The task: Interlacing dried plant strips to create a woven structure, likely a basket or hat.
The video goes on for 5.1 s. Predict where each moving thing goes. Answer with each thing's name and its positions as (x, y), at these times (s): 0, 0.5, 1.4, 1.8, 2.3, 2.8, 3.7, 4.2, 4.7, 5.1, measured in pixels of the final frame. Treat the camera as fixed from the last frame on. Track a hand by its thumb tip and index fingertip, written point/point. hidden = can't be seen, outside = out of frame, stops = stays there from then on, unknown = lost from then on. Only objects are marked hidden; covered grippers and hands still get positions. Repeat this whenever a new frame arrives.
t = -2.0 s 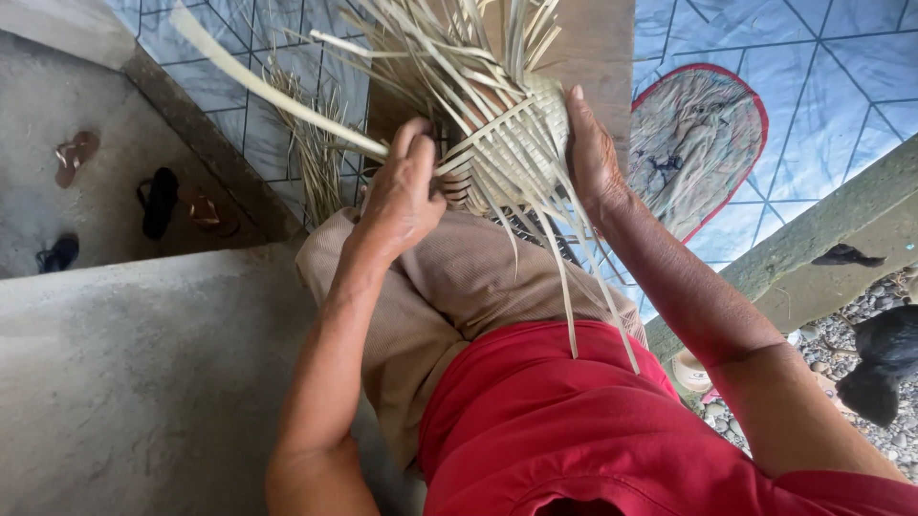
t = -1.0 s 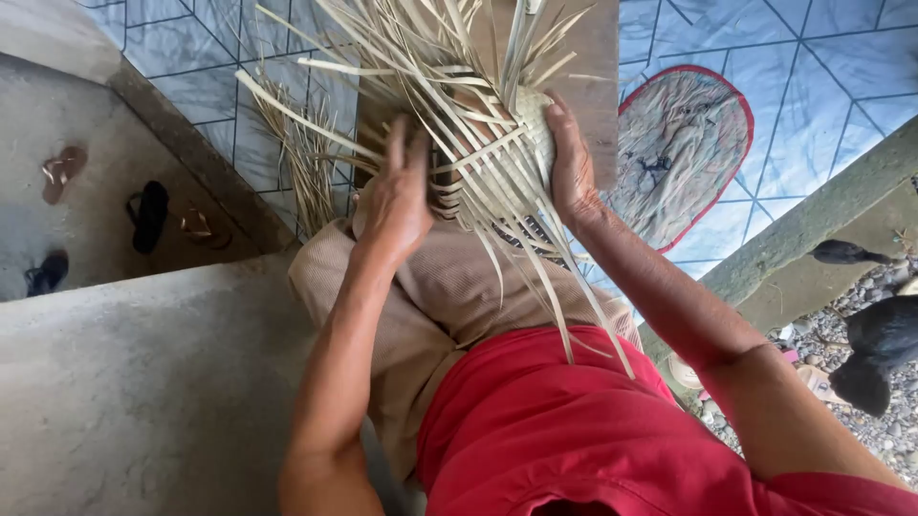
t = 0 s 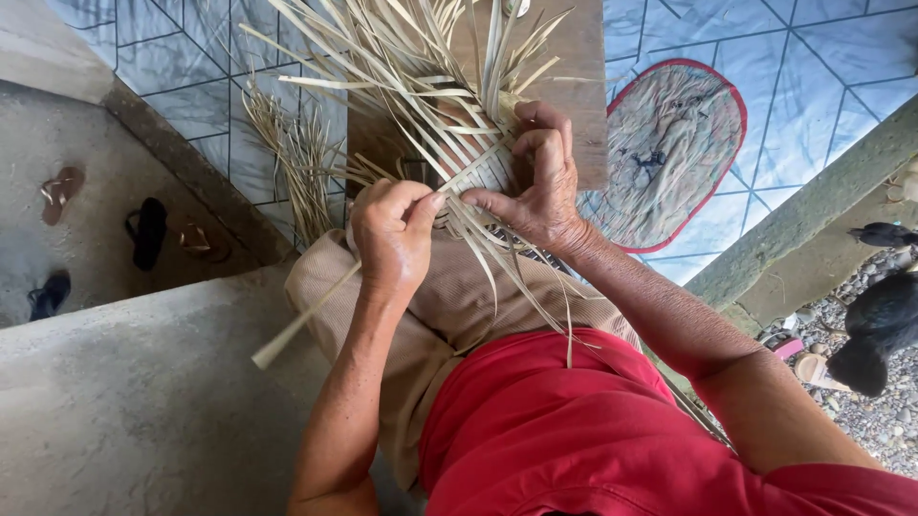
partly woven straw basket with loose strips: (470, 155) (462, 152) (472, 158) (464, 162) (469, 164) (462, 178) (468, 184) (473, 196) (476, 193) (481, 185)
left hand: (443, 199)/(434, 198) (438, 203)/(433, 191) (433, 200)/(429, 198) (430, 201)/(432, 204) (435, 205)/(428, 177) (443, 204)/(429, 147) (443, 201)/(436, 187) (457, 195)/(437, 194) (469, 188)/(445, 186) (470, 186)/(445, 186)
right hand: (462, 201)/(518, 153) (479, 158)/(469, 115) (595, 83)/(614, 30) (497, 174)/(498, 105) (517, 165)/(528, 84) (472, 185)/(462, 157) (447, 170)/(458, 166) (462, 191)/(460, 191) (458, 185)/(462, 180) (460, 188)/(465, 170)

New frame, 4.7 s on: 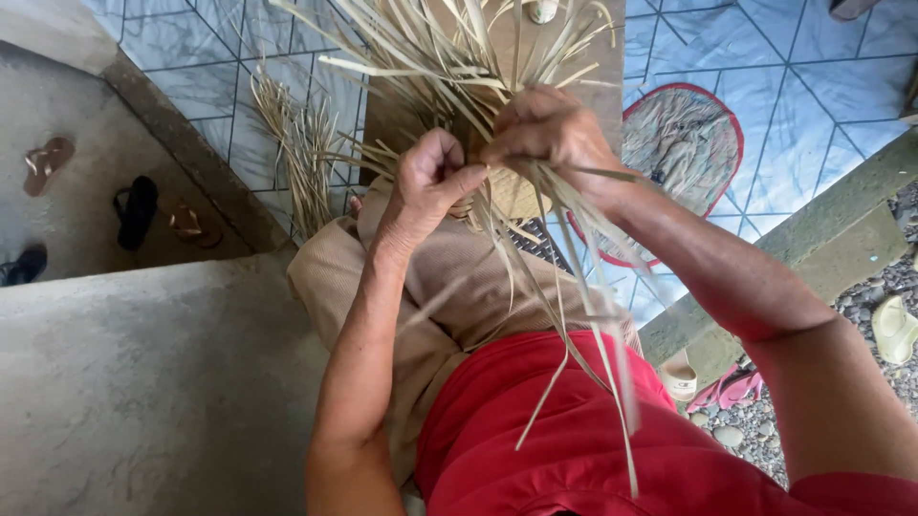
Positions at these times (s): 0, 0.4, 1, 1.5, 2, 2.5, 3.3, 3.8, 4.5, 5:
partly woven straw basket with loose strips: (498, 175) (502, 169) (504, 157) (507, 160) (499, 163) (507, 161) (501, 155) (502, 146) (511, 147) (511, 134)
left hand: (489, 170)/(465, 167) (490, 169)/(464, 167) (484, 172)/(456, 102) (485, 170)/(452, 94) (491, 156)/(461, 125) (492, 164)/(460, 125) (506, 151)/(451, 104) (503, 139)/(454, 101) (513, 150)/(495, 109) (508, 139)/(476, 73)
right hand: (484, 164)/(486, 160) (483, 168)/(488, 152) (510, 121)/(511, 116) (493, 150)/(480, 123) (501, 171)/(510, 162) (485, 131)/(500, 115) (499, 145)/(513, 131) (521, 159)/(515, 157) (515, 116)/(511, 110) (535, 178)/(529, 166)

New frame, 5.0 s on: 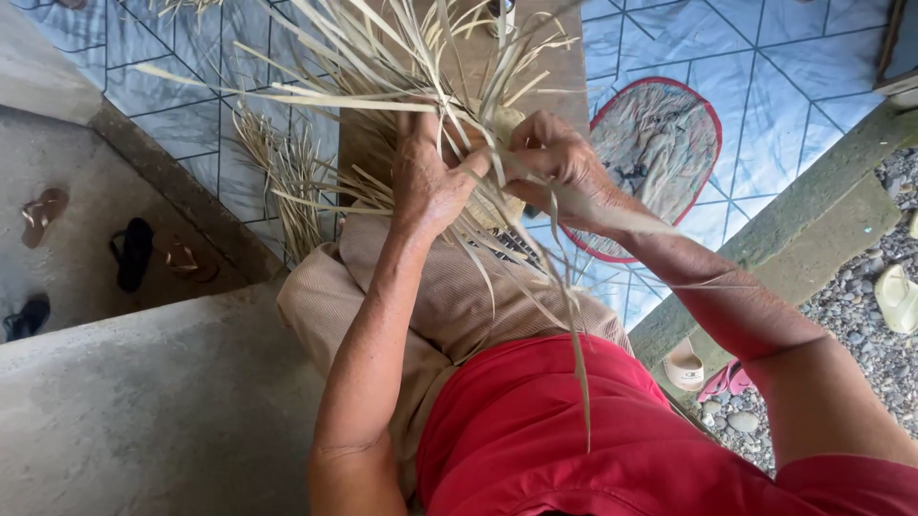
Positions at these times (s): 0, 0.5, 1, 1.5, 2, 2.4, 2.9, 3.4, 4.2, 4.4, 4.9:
partly woven straw basket with loose strips: (482, 155) (487, 159) (483, 151) (491, 144) (482, 147) (485, 144) (482, 145) (479, 144) (482, 137) (492, 139) (491, 144)
left hand: (480, 160)/(442, 98) (494, 156)/(446, 107) (504, 152)/(445, 100) (486, 110)/(471, 103) (451, 153)/(448, 144) (484, 188)/(495, 147) (483, 183)/(486, 151) (485, 181)/(488, 138) (507, 169)/(510, 145) (480, 140)/(481, 145) (480, 144)/(477, 157)
right hand: (509, 195)/(501, 184) (500, 133)/(495, 137) (494, 139)/(489, 167) (489, 221)/(480, 207) (494, 229)/(486, 229) (503, 122)/(483, 120) (479, 154)/(465, 139) (497, 125)/(497, 114) (511, 131)/(515, 95) (487, 168)/(515, 119) (487, 161)/(514, 120)

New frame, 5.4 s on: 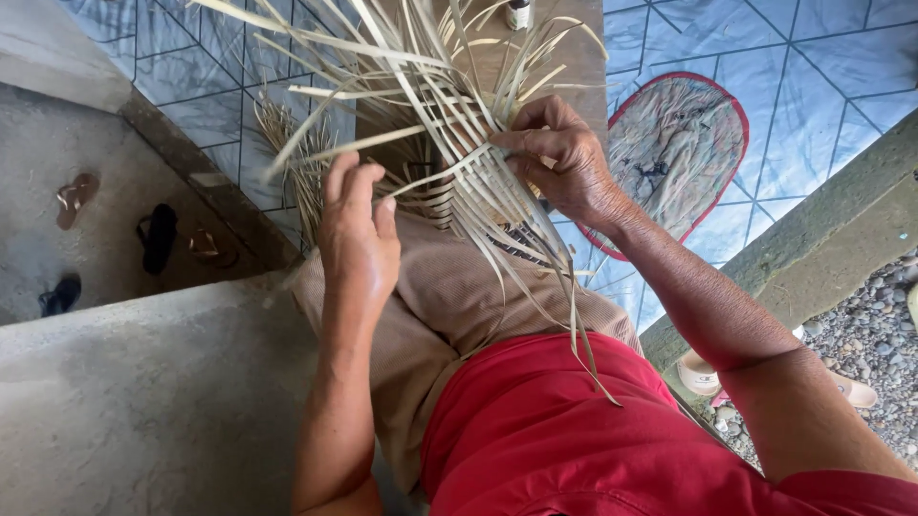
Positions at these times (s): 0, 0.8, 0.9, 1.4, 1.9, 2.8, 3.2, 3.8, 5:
partly woven straw basket with loose strips: (470, 158) (480, 154) (480, 155) (485, 156) (482, 173) (489, 178) (490, 178) (487, 175) (490, 169)
left hand: (392, 203)/(388, 179) (443, 182)/(432, 184) (443, 185)/(435, 177) (445, 185)/(436, 190) (444, 188)/(436, 187) (448, 180)/(447, 184) (470, 180)/(440, 186) (470, 171)/(436, 187) (478, 170)/(449, 188)
right hand: (498, 163)/(490, 142) (511, 170)/(524, 83) (512, 169)/(525, 84) (539, 206)/(533, 121) (450, 140)/(455, 128) (462, 162)/(458, 143) (453, 146)/(457, 121) (483, 163)/(482, 167) (471, 131)/(475, 119)

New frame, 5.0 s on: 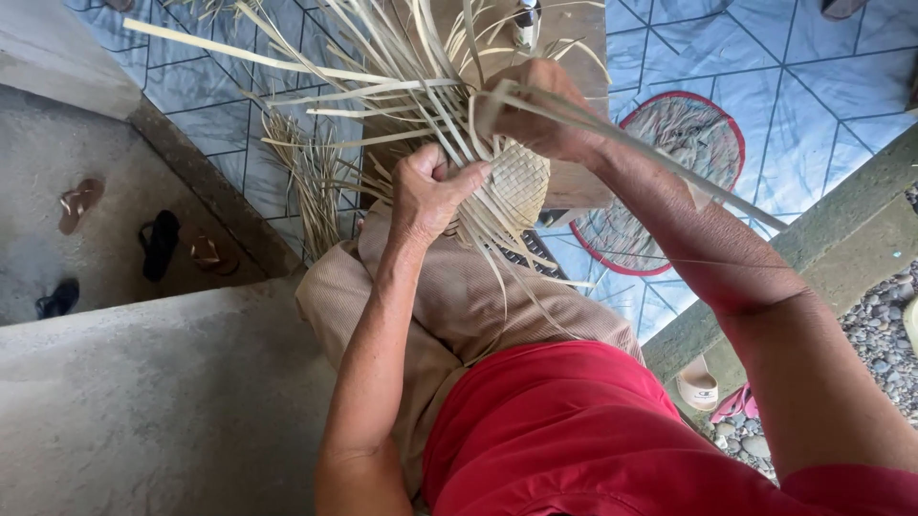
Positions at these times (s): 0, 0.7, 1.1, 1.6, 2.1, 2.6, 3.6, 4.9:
partly woven straw basket with loose strips: (496, 169) (498, 169) (499, 167) (496, 163) (500, 157) (501, 151) stops
left hand: (484, 170)/(455, 187) (483, 160)/(458, 168) (493, 152)/(458, 171) (500, 141)/(447, 118) (507, 145)/(444, 123) (499, 146)/(447, 123) (500, 144)/(446, 114) (499, 160)/(504, 127)
right hand: (477, 131)/(482, 119) (489, 153)/(500, 144) (487, 132)/(484, 137) (517, 173)/(510, 171) (499, 105)/(507, 105) (497, 102)/(499, 96) (505, 128)/(508, 119) (534, 220)/(513, 222)

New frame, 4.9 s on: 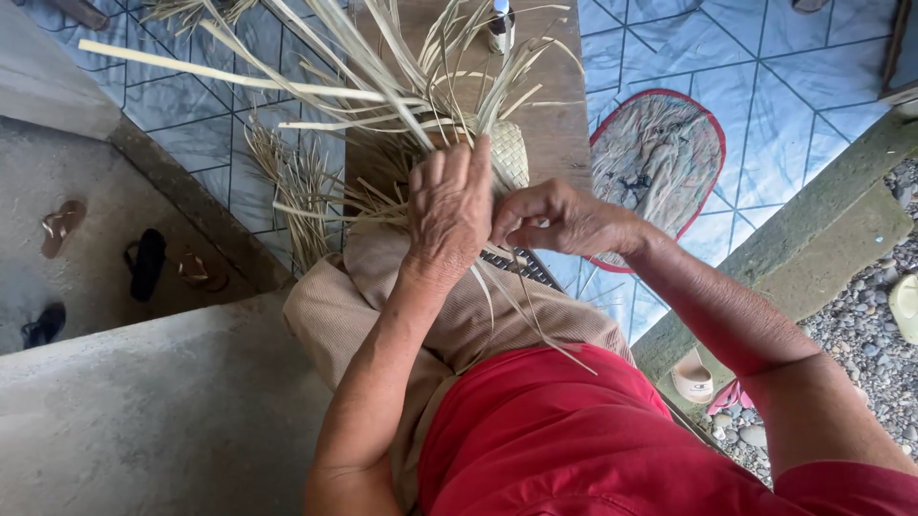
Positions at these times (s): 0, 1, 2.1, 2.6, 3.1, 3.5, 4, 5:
partly woven straw basket with loose strips: (485, 158) (483, 154) (459, 169) (468, 167) (472, 181) (472, 186) (468, 190) (473, 180)
left hand: (480, 170)/(484, 138) (514, 155)/(509, 146) (427, 192)/(426, 190) (426, 194)/(418, 196) (430, 196)/(426, 197) (435, 193)/(426, 194) (445, 178)/(426, 195) (454, 180)/(432, 186)
right hand: (516, 229)/(495, 231) (508, 107)/(505, 85) (482, 172)/(476, 145) (510, 211)/(506, 136) (442, 138)/(450, 135) (444, 174)/(449, 158) (466, 184)/(461, 182) (451, 115)/(452, 122)

